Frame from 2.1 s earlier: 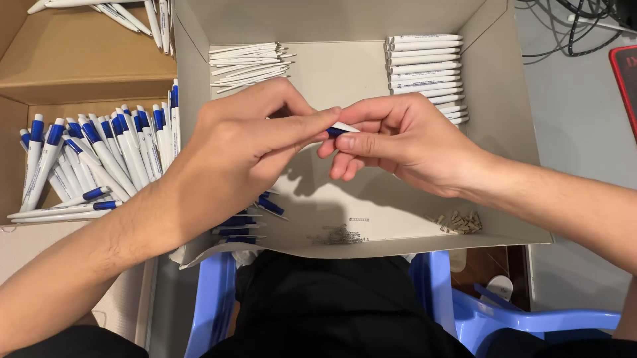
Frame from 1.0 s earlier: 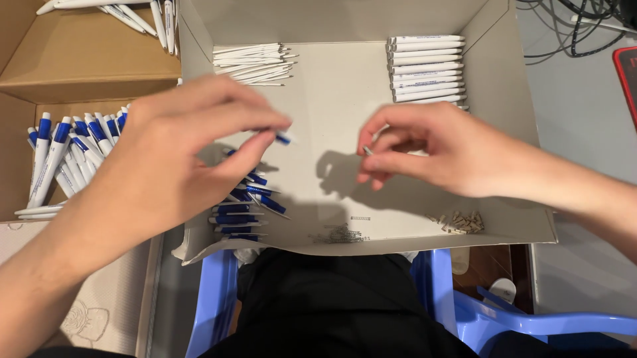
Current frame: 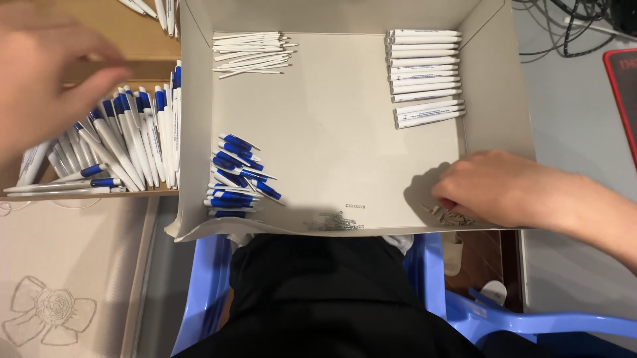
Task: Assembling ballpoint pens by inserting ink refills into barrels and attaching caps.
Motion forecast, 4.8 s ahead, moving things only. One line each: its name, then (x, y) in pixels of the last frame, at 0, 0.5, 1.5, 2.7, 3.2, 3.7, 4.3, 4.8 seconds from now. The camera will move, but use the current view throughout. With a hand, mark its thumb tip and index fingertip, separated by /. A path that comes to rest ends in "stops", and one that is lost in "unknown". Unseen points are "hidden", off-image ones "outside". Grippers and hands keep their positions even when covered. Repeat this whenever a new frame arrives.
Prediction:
white pen barrel: hidden hidden (243, 75) (369, 141) (371, 141) (371, 145) (373, 146) (367, 154)
blue pen cap with white clip: hidden hidden (136, 89) (315, 145) (316, 142) (314, 147) stops
left hand: (129, 69)/(121, 62) (143, 108)/(125, 91) (178, 96)/(163, 73) (314, 156)/(318, 146) (314, 153)/(321, 143) (305, 157)/(321, 146) (309, 160)/(315, 153) (313, 163)/(323, 142)
right hand: (467, 196)/(476, 211) (430, 202)/(447, 201) (413, 166)/(407, 162) (400, 138)/(402, 157) (402, 137)/(398, 159) (406, 141)/(398, 162) (404, 143)/(411, 167) (398, 160)/(370, 162)

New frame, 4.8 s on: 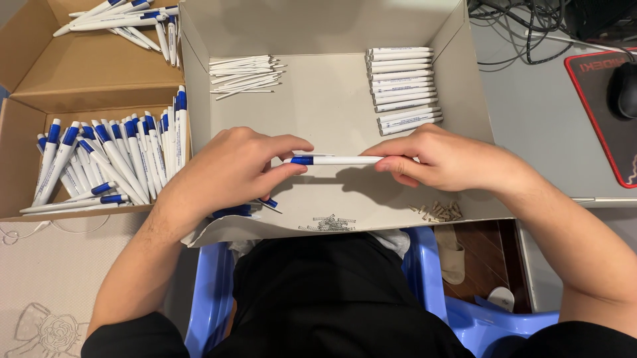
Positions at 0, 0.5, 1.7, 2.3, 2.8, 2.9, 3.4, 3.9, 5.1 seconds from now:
white pen barrel: (352, 160) (355, 159) (358, 158) (358, 147) (357, 157) stops
blue pen cap with white clip: (303, 160) (308, 164) (310, 165) (309, 150) (307, 162) (308, 163) (309, 174) (307, 170) (304, 165)
left hand: (303, 171)/(311, 152) (302, 167)/(298, 182) (308, 174)/(316, 176) (305, 165)/(312, 143) (293, 167)/(303, 162) (293, 167)/(303, 167) (303, 186)/(311, 170) (301, 177)/(308, 166) (295, 170)/(307, 159)
right hand: (380, 164)/(356, 168) (377, 157)/(384, 174) (375, 156)/(384, 171) (370, 149)/(372, 158) (373, 159)/(377, 169) (374, 159)/(377, 167) (373, 162)/(372, 170) (371, 162)/(374, 169) (376, 164)/(383, 167)

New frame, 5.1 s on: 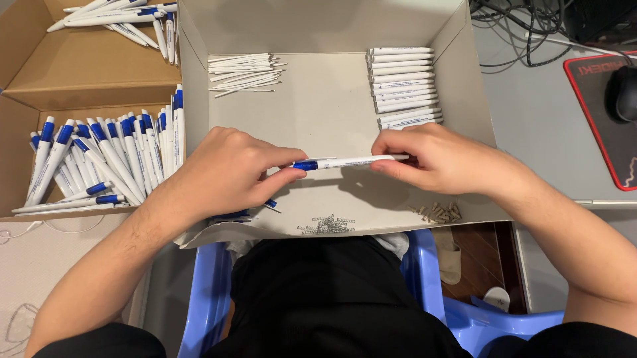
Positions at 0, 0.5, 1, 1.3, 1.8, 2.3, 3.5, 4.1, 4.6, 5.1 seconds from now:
white pen barrel: (359, 160) (358, 160) (359, 161) (362, 158) (362, 159) (360, 162) (366, 162) (367, 163) (369, 162) (373, 150)
right hand: (378, 164)/(385, 168) (378, 156)/(389, 169) (381, 152)/(389, 170) (379, 164)/(387, 160) (379, 158)/(384, 165) (378, 158)/(383, 168) (376, 169)/(379, 164) (374, 169)/(375, 163) (376, 170)/(378, 163) (380, 156)/(380, 153)

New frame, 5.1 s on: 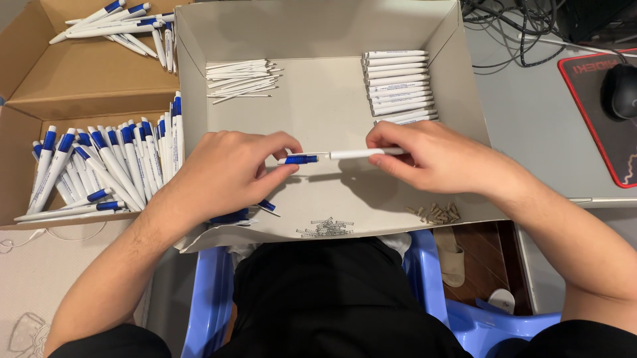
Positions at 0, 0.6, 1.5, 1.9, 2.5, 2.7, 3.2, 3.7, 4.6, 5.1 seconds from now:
white pen barrel: (369, 152) (372, 142) (365, 141) (387, 125) (402, 72) (396, 67) (387, 49) (389, 56) stops
blue pen cap with white clip: (301, 159) (287, 144) (275, 137) (239, 141) (216, 140) (215, 139) (216, 141) (218, 142) (237, 143) (230, 141)
thin white ink refill: hidden hidden (318, 158) (312, 151) (295, 141) (294, 137) (295, 138) (297, 140) (299, 140) (294, 151)
small metal spring: hidden hidden hidden (335, 142) (315, 130) (315, 126) (315, 126) (317, 128) (323, 127) (320, 146)
left hand: (286, 168)/(297, 155) (280, 145)/(286, 138) (309, 162)/(271, 160) (277, 165)/(234, 167) (254, 161)/(213, 166) (255, 161)/(213, 163) (257, 163)/(212, 164) (258, 164)/(214, 165) (265, 160)/(227, 162) (253, 157)/(216, 164)
right hand: (376, 158)/(377, 155) (381, 146)/(377, 138) (376, 144)/(368, 136) (398, 131)/(388, 123) (409, 74)/(403, 72) (403, 72)/(406, 66) (432, 47)/(421, 55) (435, 44)/(421, 55) (335, 126)/(334, 162) (327, 146)/(335, 160)

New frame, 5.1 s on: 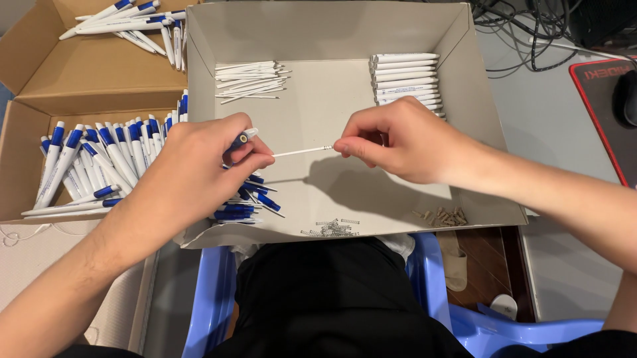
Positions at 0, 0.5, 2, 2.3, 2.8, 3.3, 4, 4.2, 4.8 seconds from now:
blue pen cap with white clip: (241, 139) (165, 101) (312, 109) (340, 140) (349, 164) (298, 163) (240, 161) stops
thin white ink refill: (306, 151) (262, 114) hidden hidden hidden hidden hidden hidden hidden
left hand: (264, 156)/(227, 162) (212, 129)/(157, 135) (312, 113)/(315, 108) (314, 165)/(356, 142) (297, 159)/(327, 158) (258, 185)/(258, 178) (238, 182)/(234, 175) (180, 104)/(181, 99) (155, 145)/(148, 125)
right hand: (338, 147)/(346, 161) (366, 166)/(365, 167) (365, 136)/(344, 146) (363, 172)/(333, 171) (353, 174)/(333, 187) (389, 192)/(398, 191) (442, 201)/(457, 201) (442, 202)/(460, 203) (455, 203)/(474, 207)

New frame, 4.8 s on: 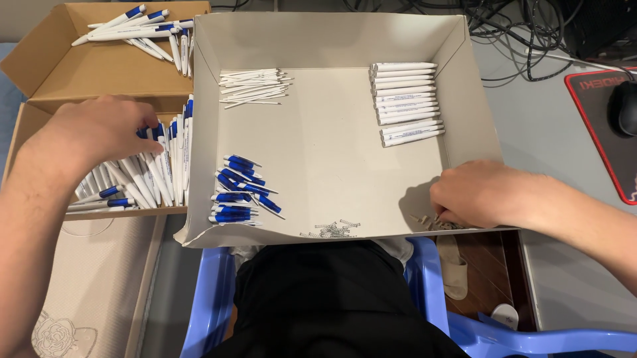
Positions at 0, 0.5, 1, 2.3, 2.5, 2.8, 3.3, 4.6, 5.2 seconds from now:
white pen with blue cap: hidden hidden hidden (335, 149) (339, 149) (338, 151) (342, 155) (344, 159) (341, 166)
left hand: (160, 147)/(153, 128) (160, 146)/(160, 130) (154, 138)/(166, 123) (309, 168)/(306, 155) (300, 166)/(299, 155) (290, 159)/(294, 147) (291, 165)/(299, 155) (298, 172)/(298, 171) (300, 184)/(292, 185)
right hand: (453, 207)/(471, 212) (440, 213)/(449, 218) (423, 192)/(432, 192) (368, 145)/(361, 152) (368, 139)/(364, 156) (366, 163)/(364, 160) (372, 159)/(369, 160) (369, 161)/(381, 177) (368, 160)/(381, 178)

